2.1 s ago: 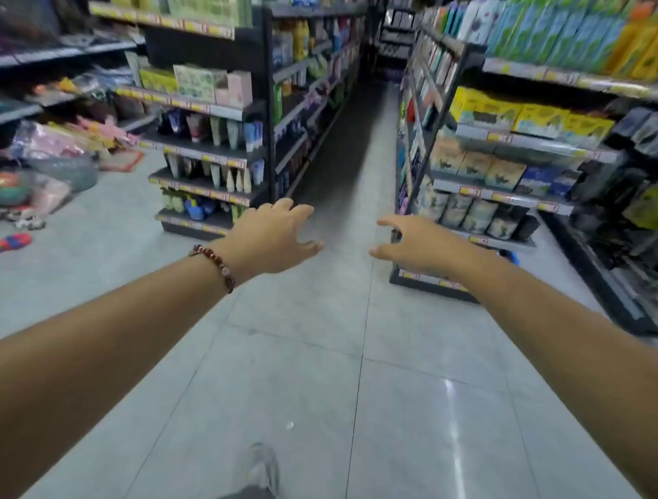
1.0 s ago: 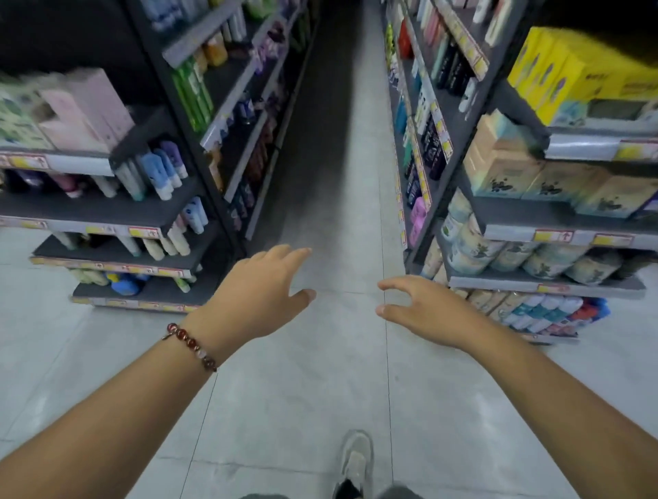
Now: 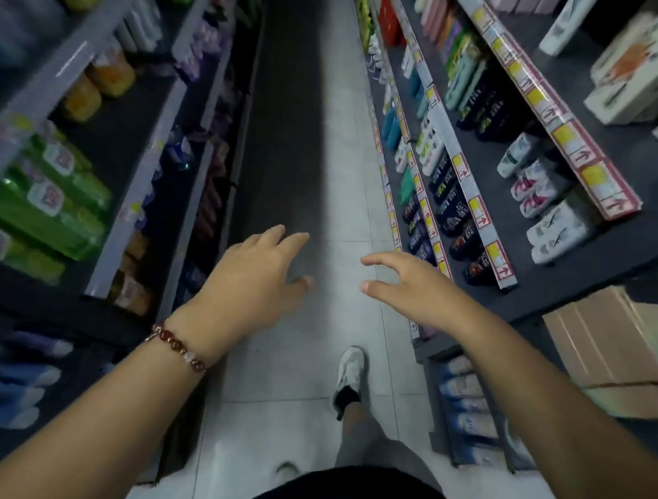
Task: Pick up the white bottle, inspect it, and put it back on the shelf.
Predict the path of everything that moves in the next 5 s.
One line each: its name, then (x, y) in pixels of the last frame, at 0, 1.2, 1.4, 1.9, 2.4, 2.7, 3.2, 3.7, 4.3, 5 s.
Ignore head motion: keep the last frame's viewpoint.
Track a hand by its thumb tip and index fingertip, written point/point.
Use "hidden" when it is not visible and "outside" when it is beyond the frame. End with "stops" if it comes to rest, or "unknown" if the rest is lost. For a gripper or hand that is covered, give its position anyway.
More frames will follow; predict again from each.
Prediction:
white cleaner bottle with gray lettering: hidden hidden hidden outside outside outside outside outside (155, 59) (164, 60)
left hand: (314, 273)/(305, 223) outside outside outside outside outside outside outside (108, 37)/(118, 43) (146, 4)/(108, 8)
right hand: (360, 281)/(358, 256) outside outside outside outside outside outside outside (164, 20)/(132, 39) (178, 62)/(153, 62)

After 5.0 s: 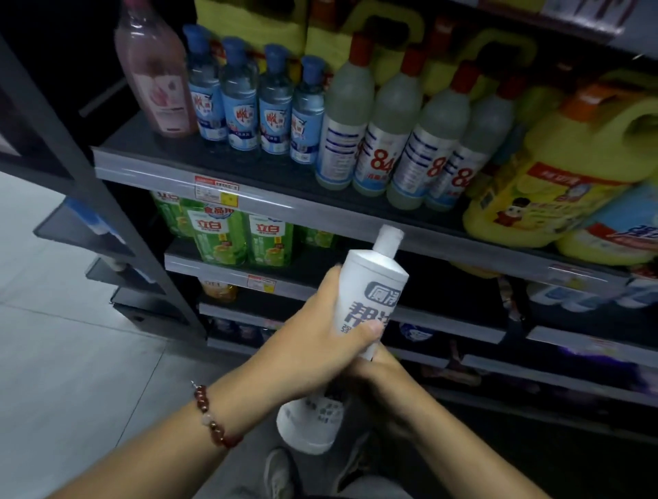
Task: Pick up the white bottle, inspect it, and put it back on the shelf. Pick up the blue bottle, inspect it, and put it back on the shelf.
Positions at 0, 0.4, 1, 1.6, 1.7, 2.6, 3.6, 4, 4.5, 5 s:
white cleaner bottle with gray lettering: (350, 337) (358, 343) (336, 353) (514, 418) (595, 452) outside outside outside outside outside
left hand: (383, 320)/(365, 263) (391, 322)/(371, 264) (300, 279)/(348, 300) (622, 450)/(597, 352) outside unknown
right hand: (324, 363)/(315, 323) (334, 352)/(328, 323) (326, 412)/(368, 317) outside/(475, 435) outside/(542, 459) outside outside outside unknown

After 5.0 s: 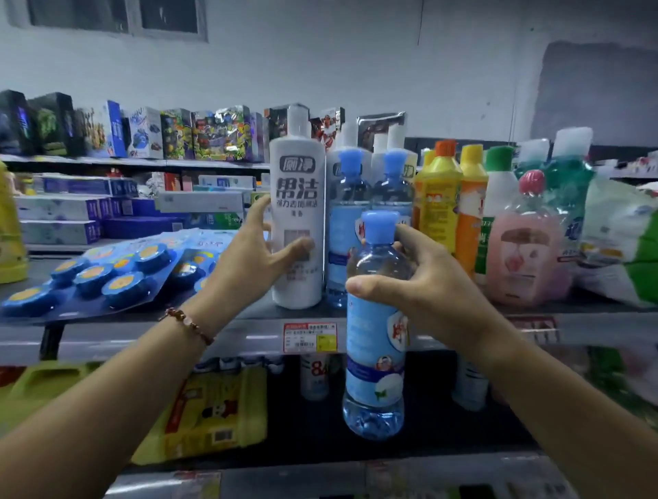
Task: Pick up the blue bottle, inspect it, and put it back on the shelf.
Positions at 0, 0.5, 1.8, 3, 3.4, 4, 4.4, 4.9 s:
white cleaner bottle with gray lettering: (298, 213) (283, 279) hidden hidden hidden hidden hidden hidden
clear blue dish soap bottle: (376, 326) outside outside outside outside outside outside outside
left hand: (313, 236)/(283, 192) outside/(255, 461) outside outside outside outside outside outside
right hand: (350, 284)/(354, 245) (198, 483)/(222, 448) outside outside outside outside outside outside

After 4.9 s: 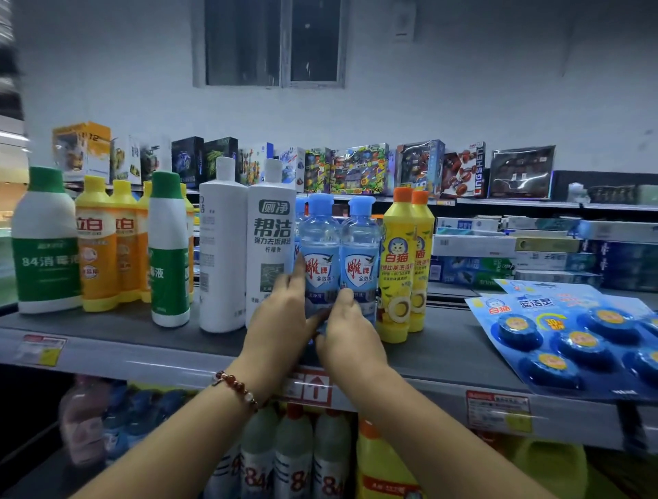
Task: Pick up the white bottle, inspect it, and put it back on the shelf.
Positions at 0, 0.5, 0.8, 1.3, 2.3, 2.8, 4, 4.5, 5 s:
white cleaner bottle with green lettering: (270, 245) (270, 245) (270, 245) (254, 251) outside outside outside outside outside
left hand: (330, 304)/(296, 248) (287, 298)/(281, 256) (262, 259)/(252, 207) (266, 298)/(225, 233) outside outside outside outside outside
right hand: (321, 330)/(335, 301) (308, 273)/(312, 241) (253, 187)/(269, 132) (222, 223)/(229, 148) outside outside outside outside outside

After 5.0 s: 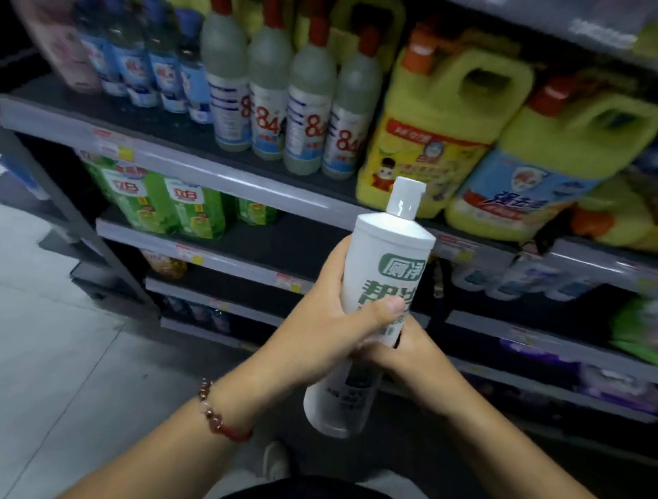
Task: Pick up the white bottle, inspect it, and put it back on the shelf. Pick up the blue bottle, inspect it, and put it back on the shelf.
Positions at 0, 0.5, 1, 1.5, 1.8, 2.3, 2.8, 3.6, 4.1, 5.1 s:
white cleaner bottle with green lettering: (370, 309) (543, 331) outside outside outside outside hidden outside outside outside
left hand: (398, 301)/(382, 237) (655, 360)/(611, 260) outside outside outside unknown
right hand: (345, 342)/(339, 291) (539, 362)/(554, 308) outside outside outside unknown

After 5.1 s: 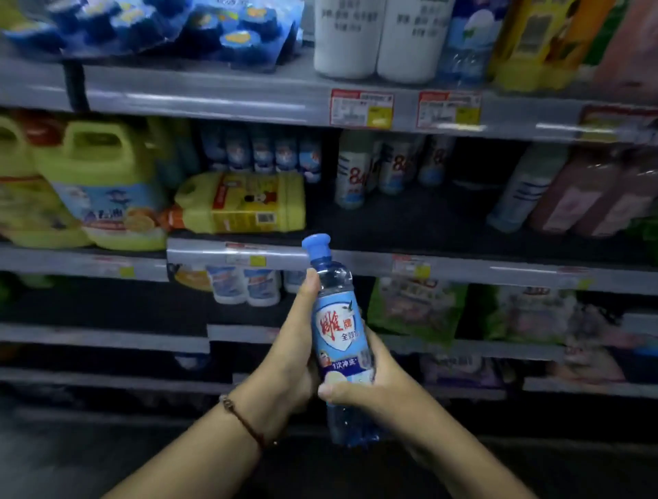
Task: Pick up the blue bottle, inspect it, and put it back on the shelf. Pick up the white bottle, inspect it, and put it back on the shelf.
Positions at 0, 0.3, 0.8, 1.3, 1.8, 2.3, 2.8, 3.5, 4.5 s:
clear blue dish soap bottle: (340, 340) (307, 373) (294, 384) (185, 300) outside outside outside outside outside
left hand: (324, 273)/(362, 307) (276, 310)/(318, 335) (297, 356)/(299, 327) (170, 271)/(182, 235) outside outside outside outside outside
right hand: (315, 404)/(331, 332) (291, 423)/(327, 345) (272, 441)/(280, 386) (160, 386)/(177, 331) outside outside outside outside unknown

